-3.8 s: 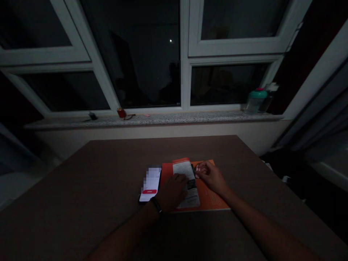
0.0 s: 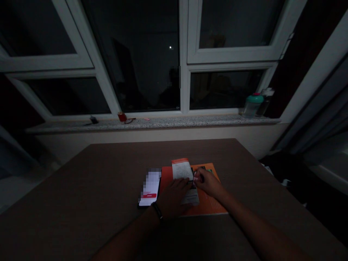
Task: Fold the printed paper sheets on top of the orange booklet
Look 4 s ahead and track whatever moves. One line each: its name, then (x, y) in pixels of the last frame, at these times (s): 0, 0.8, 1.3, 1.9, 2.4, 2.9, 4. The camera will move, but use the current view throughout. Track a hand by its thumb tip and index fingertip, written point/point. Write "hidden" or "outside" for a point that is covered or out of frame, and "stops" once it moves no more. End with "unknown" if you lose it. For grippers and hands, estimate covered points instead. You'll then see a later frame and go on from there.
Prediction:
small pink and white tool: (195, 178) (195, 178) (196, 180) (194, 179) (195, 179) (196, 186) (197, 181)
left hand: (195, 207)/(194, 185) (194, 204)/(193, 183) (194, 203)/(193, 183) (192, 201)/(190, 181) (192, 201)/(191, 181) (192, 201)/(190, 181) (185, 195)/(190, 182)
right hand: (196, 182)/(197, 180) (196, 183)/(197, 181) (198, 188)/(199, 185) (196, 185)/(197, 184) (196, 186)/(197, 184) (198, 193)/(200, 191) (197, 186)/(200, 186)

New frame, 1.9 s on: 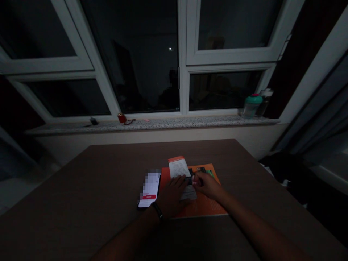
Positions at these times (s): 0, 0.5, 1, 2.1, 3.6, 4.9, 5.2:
left hand: (192, 202)/(190, 182) (192, 202)/(190, 181) (192, 202)/(190, 182) (184, 196)/(190, 183) (189, 204)/(190, 187) (189, 201)/(192, 186) (188, 202)/(192, 186)
right hand: (195, 186)/(197, 184) (196, 186)/(197, 185) (198, 193)/(200, 192) (197, 187)/(200, 186) (196, 187)/(199, 187) (196, 188)/(195, 189) (195, 190)/(195, 189)

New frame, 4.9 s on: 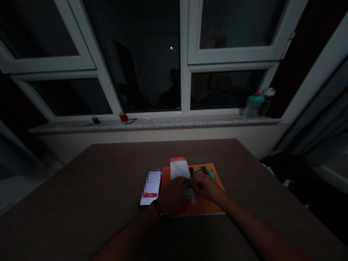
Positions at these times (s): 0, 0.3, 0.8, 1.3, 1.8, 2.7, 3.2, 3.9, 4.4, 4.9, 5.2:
folded printed paper sheet: (182, 180) (182, 180) (181, 186) (181, 189) stops
left hand: (190, 200)/(194, 185) (189, 200)/(193, 185) (190, 199)/(192, 190) (189, 198)/(190, 197) (188, 198)/(190, 197) (191, 203)/(195, 189) (191, 205)/(195, 191) (190, 205)/(194, 193) (190, 205)/(194, 193) (190, 205)/(192, 187) (191, 205)/(191, 184)
right hand: (197, 187)/(196, 188) (196, 189)/(197, 188) (195, 187)/(195, 187) (196, 192)/(194, 193) (197, 193)/(194, 193) (197, 181)/(198, 183) (196, 183)/(200, 184) (196, 183)/(196, 183) (196, 186)/(196, 185) (197, 180)/(197, 180) (198, 180)/(196, 179)

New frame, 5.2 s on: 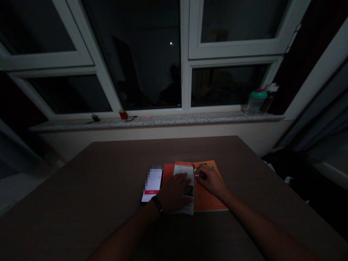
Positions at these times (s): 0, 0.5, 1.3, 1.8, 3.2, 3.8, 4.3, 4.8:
folded printed paper sheet: (183, 187) (184, 190) (184, 197) (184, 197) (185, 195) (185, 193) (185, 200) (186, 200)
left hand: (191, 201)/(192, 181) (191, 197)/(192, 184) (191, 199)/(193, 188) (191, 198)/(193, 189) (191, 200)/(196, 186) (191, 196)/(191, 179) (191, 202)/(193, 182) (193, 201)/(196, 185)
right hand: (198, 177)/(197, 176) (198, 180)/(198, 179) (196, 177)/(193, 178) (196, 179)/(195, 180) (195, 184)/(199, 182) (196, 175)/(200, 175) (197, 181)/(200, 181) (198, 175)/(200, 176)

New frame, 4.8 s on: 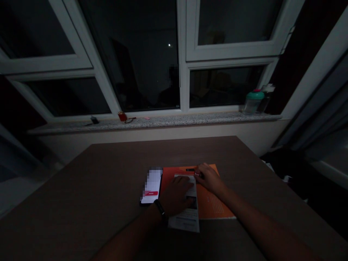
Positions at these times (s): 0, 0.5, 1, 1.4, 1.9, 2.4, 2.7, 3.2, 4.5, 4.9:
folded printed paper sheet: (185, 201) (185, 201) (185, 201) (184, 202) (185, 207) (183, 210) (183, 210) (185, 207) (185, 204) (185, 204)
right hand: (197, 175)/(199, 177) (196, 176)/(198, 181) (199, 183)/(198, 186) (198, 178)/(197, 180) (198, 176)/(198, 180) (200, 185)/(200, 187) (199, 174)/(199, 178) (199, 183)/(199, 186) (197, 177)/(199, 180) (197, 179)/(199, 182)

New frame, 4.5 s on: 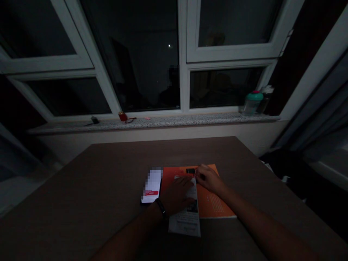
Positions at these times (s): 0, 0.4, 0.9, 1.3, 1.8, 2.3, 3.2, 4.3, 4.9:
folded printed paper sheet: (185, 204) (185, 204) (185, 204) (185, 204) (185, 204) (183, 209) (183, 208) (185, 195) (184, 195)
small pink and white tool: (196, 174) (194, 176) (195, 179) (195, 175) (197, 172) (196, 175) (200, 171) (196, 182) (196, 181)
right hand: (197, 176)/(199, 179) (198, 179)/(199, 182) (198, 184)/(199, 186) (198, 178)/(199, 181) (198, 176)/(199, 178) (197, 178)/(199, 182) (200, 172)/(201, 173) (197, 186)/(199, 187) (197, 187)/(199, 187)

